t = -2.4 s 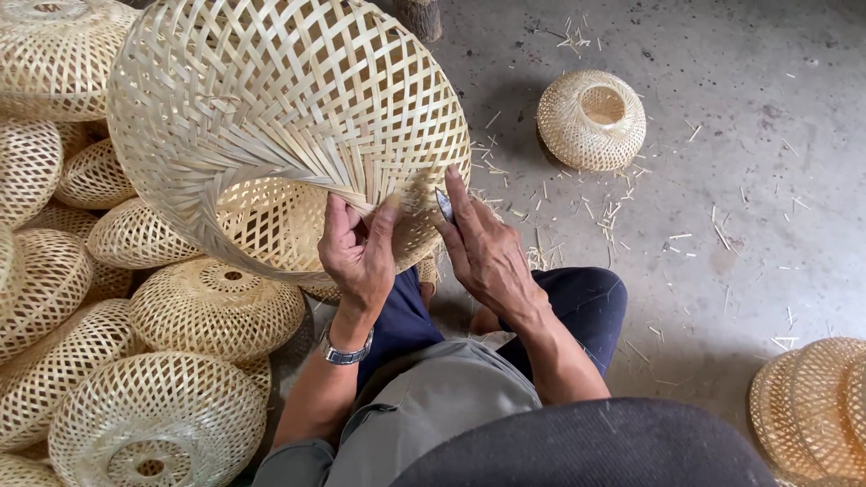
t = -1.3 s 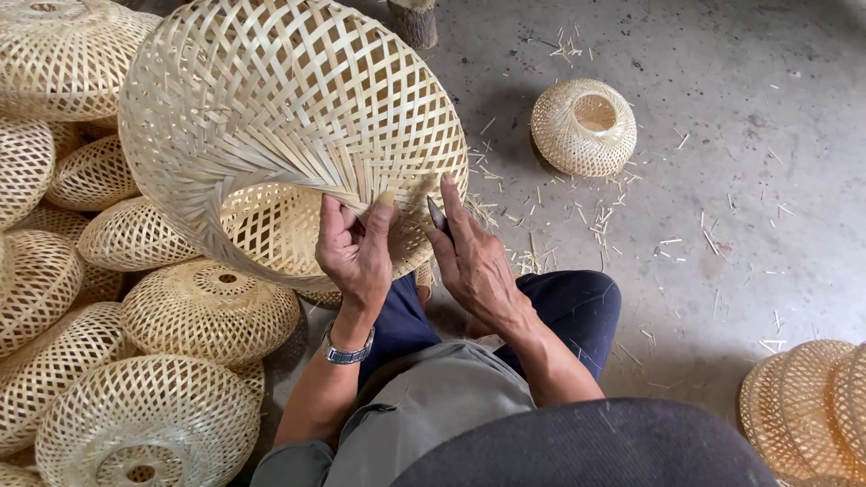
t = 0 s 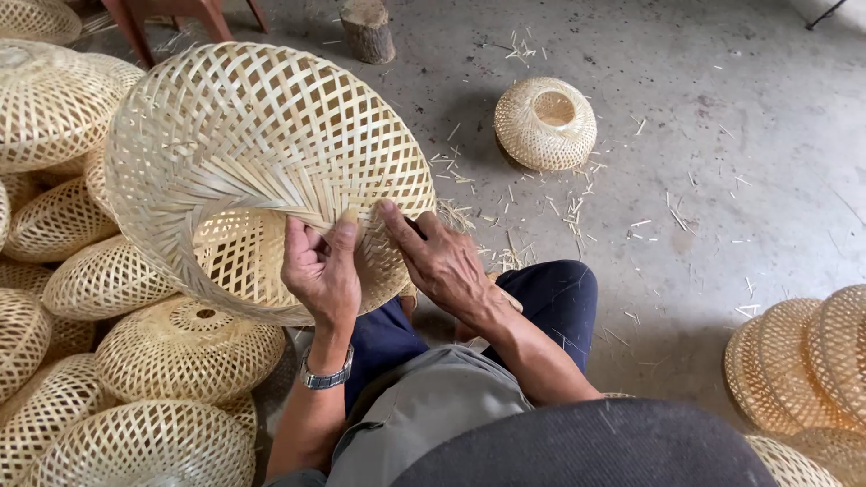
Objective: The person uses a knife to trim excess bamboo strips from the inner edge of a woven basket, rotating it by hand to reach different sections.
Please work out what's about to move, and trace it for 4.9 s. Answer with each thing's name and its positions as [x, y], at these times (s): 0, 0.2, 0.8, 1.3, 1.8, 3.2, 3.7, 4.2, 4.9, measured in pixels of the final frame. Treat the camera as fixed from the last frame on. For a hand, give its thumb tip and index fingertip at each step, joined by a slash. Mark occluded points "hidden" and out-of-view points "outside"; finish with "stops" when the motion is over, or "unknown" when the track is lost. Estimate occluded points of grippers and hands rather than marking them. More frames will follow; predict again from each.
large woven bamboo basket: [268, 181] [288, 182] [236, 148] [217, 158] [206, 165] [260, 165] [278, 168] [260, 149] [299, 165]
knife with long handle: [453, 260] [463, 255] [435, 243] [410, 233] hidden hidden [462, 205] [436, 217] hidden
left hand: [347, 220]/[303, 186] [355, 218]/[320, 183] [373, 210]/[347, 201] [354, 209]/[324, 203] [361, 217]/[330, 207] [334, 212]/[308, 205] [310, 209]/[283, 191] [320, 213]/[289, 191] [298, 200]/[283, 183]
right hand: [400, 244]/[385, 202] [409, 247]/[393, 203] [415, 228]/[410, 192] [403, 247]/[409, 190] [390, 233]/[389, 179] [412, 228]/[404, 180] [462, 208]/[475, 159] [425, 229]/[437, 166] [474, 221]/[484, 187]

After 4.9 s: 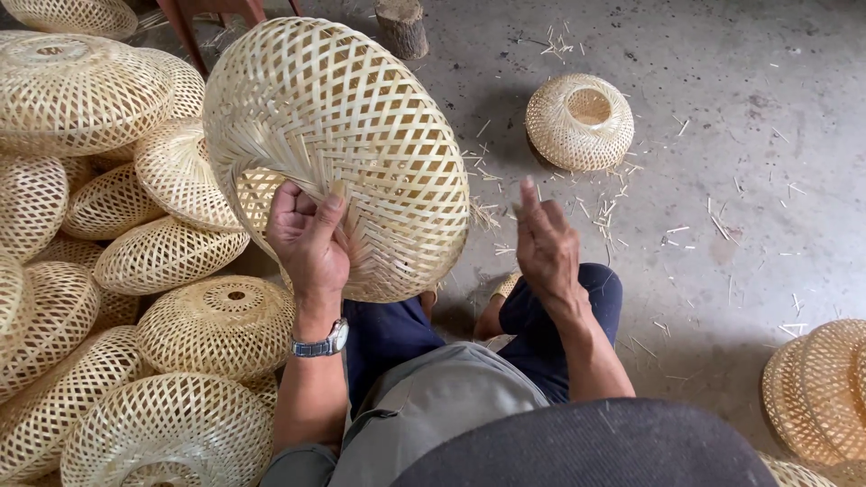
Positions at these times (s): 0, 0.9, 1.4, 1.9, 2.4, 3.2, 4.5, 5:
large woven bamboo basket: [336, 160] [358, 155] [363, 151] [333, 143] [309, 144] [327, 158] [289, 141] [240, 160]
knife with long handle: hidden hidden [487, 249] [484, 236] [478, 230] [467, 233] [477, 277] [472, 292]
left hand: [333, 193]/[320, 176] [306, 176]/[300, 165] [299, 176]/[299, 160] [321, 176]/[304, 160] [338, 189]/[321, 170] [351, 191]/[337, 163] [380, 202]/[358, 184] [395, 219]/[369, 205]
right hand: [505, 221]/[517, 187] [480, 246]/[475, 209] [474, 254]/[489, 195] [476, 244]/[488, 191] [446, 229]/[459, 185] [451, 240]/[454, 210] [447, 232]/[457, 175] [438, 210]/[443, 165]

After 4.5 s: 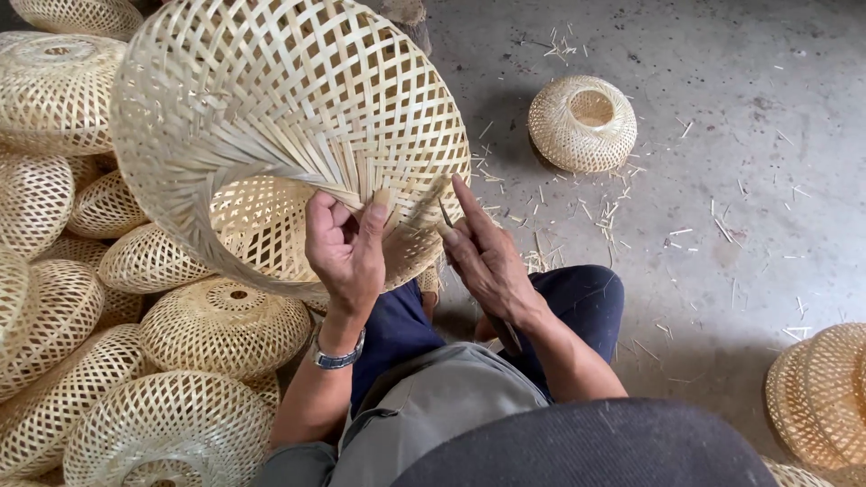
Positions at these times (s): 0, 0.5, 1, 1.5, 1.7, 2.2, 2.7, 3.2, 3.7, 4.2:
large woven bamboo basket: [290, 142] [241, 160] [268, 163] [235, 162] [243, 167] [314, 173] [279, 154] [265, 150] [300, 149] [333, 148]
knife with long handle: [476, 277] [472, 292] [448, 228] [434, 219] [455, 229] [506, 254] [501, 256] [497, 258] [492, 261] [505, 274]
left hand: [379, 202]/[358, 185] [395, 220]/[369, 205] [375, 213]/[348, 199] [390, 221]/[360, 211] [388, 220]/[358, 208] [387, 212]/[370, 200] [380, 199]/[356, 181] [401, 205]/[377, 193] [376, 194]/[361, 191] [351, 176]/[341, 170]
right hand: [446, 232]/[456, 175] [438, 210]/[443, 166] [442, 233]/[450, 179] [428, 234]/[443, 169] [422, 233]/[423, 180] [449, 237]/[431, 198] [476, 224]/[477, 182] [429, 231]/[431, 179] [490, 201]/[499, 159] [496, 208]/[483, 198]

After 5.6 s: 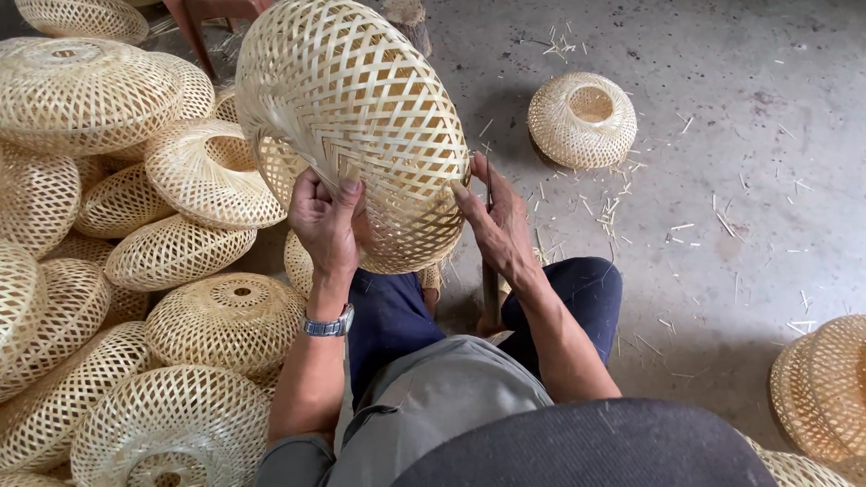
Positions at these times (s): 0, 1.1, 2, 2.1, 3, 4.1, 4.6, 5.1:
large woven bamboo basket: [353, 135] [349, 154] [362, 156] [362, 154] [372, 124] [328, 113] [313, 114] [330, 119]
knife with long handle: [489, 254] [494, 265] [524, 213] [526, 210] [494, 210] [505, 273] [486, 208] [494, 259]
left hand: [350, 182]/[342, 166] [361, 230]/[361, 231] [366, 141]/[372, 120] [375, 133]/[379, 113] [367, 119]/[370, 97] [356, 122]/[332, 108] [341, 147]/[307, 112] [336, 167]/[301, 125]
right hand: [459, 191]/[475, 156] [423, 238]/[461, 154] [470, 221]/[456, 189] [473, 220]/[457, 186] [472, 232]/[473, 199] [504, 221]/[475, 231] [476, 211]/[504, 156] [466, 215]/[498, 158]

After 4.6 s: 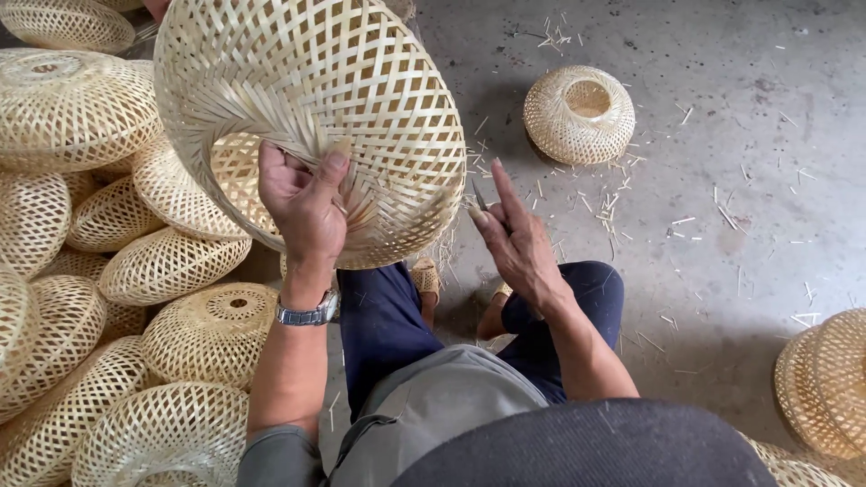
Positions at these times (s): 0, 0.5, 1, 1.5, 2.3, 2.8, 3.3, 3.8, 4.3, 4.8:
large woven bamboo basket: [310, 122] [327, 127] [306, 127] [345, 149] [341, 153] [327, 174] [308, 165] [264, 175] [267, 192] [286, 192]
knife with long handle: [486, 211] [495, 261] [491, 263] [504, 269] [503, 270] [522, 255] [471, 220] [451, 277] hidden hidden
left hand: [338, 155]/[304, 120] [334, 175]/[298, 133] [358, 187]/[308, 144] [351, 198]/[315, 161] [355, 203]/[320, 172] [355, 203]/[322, 176] [343, 195]/[306, 170] [355, 202]/[306, 187] [358, 206]/[315, 196] [373, 205]/[322, 192]
right hand: [476, 214]/[503, 158] [466, 218]/[497, 161] [466, 216]/[470, 178] [485, 217]/[488, 174] [475, 216]/[473, 179] [514, 184]/[519, 153] [464, 227]/[479, 171] [412, 240]/[435, 174] [403, 232]/[402, 187] [423, 218]/[425, 184]

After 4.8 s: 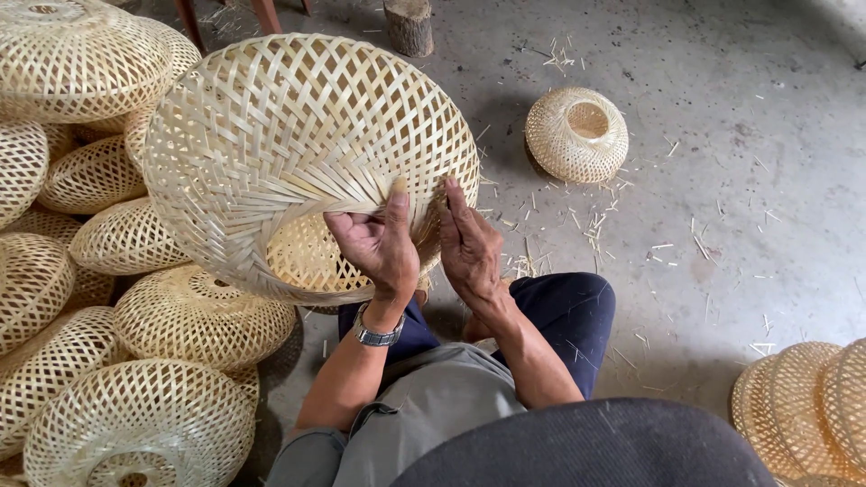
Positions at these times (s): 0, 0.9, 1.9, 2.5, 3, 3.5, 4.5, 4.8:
large woven bamboo basket: [311, 169] [272, 163] [313, 136] [333, 168] [340, 142] [295, 147] [337, 156] [336, 136]
knife with long handle: hidden hidden [464, 204] [484, 218] [500, 229] [460, 220] [538, 224] [479, 231]
left hand: [399, 194]/[348, 173] [403, 184]/[354, 163] [385, 194]/[332, 152] [352, 181]/[326, 161] [365, 193]/[327, 155] [396, 206]/[332, 170] [343, 178]/[307, 149] [349, 177]/[311, 145]
right hand: [442, 213]/[451, 180] [480, 167]/[475, 127] [459, 223]/[469, 153] [539, 191]/[556, 152] [485, 236]/[511, 171] [444, 227]/[464, 159] [530, 220]/[556, 180] [467, 243]/[496, 174]

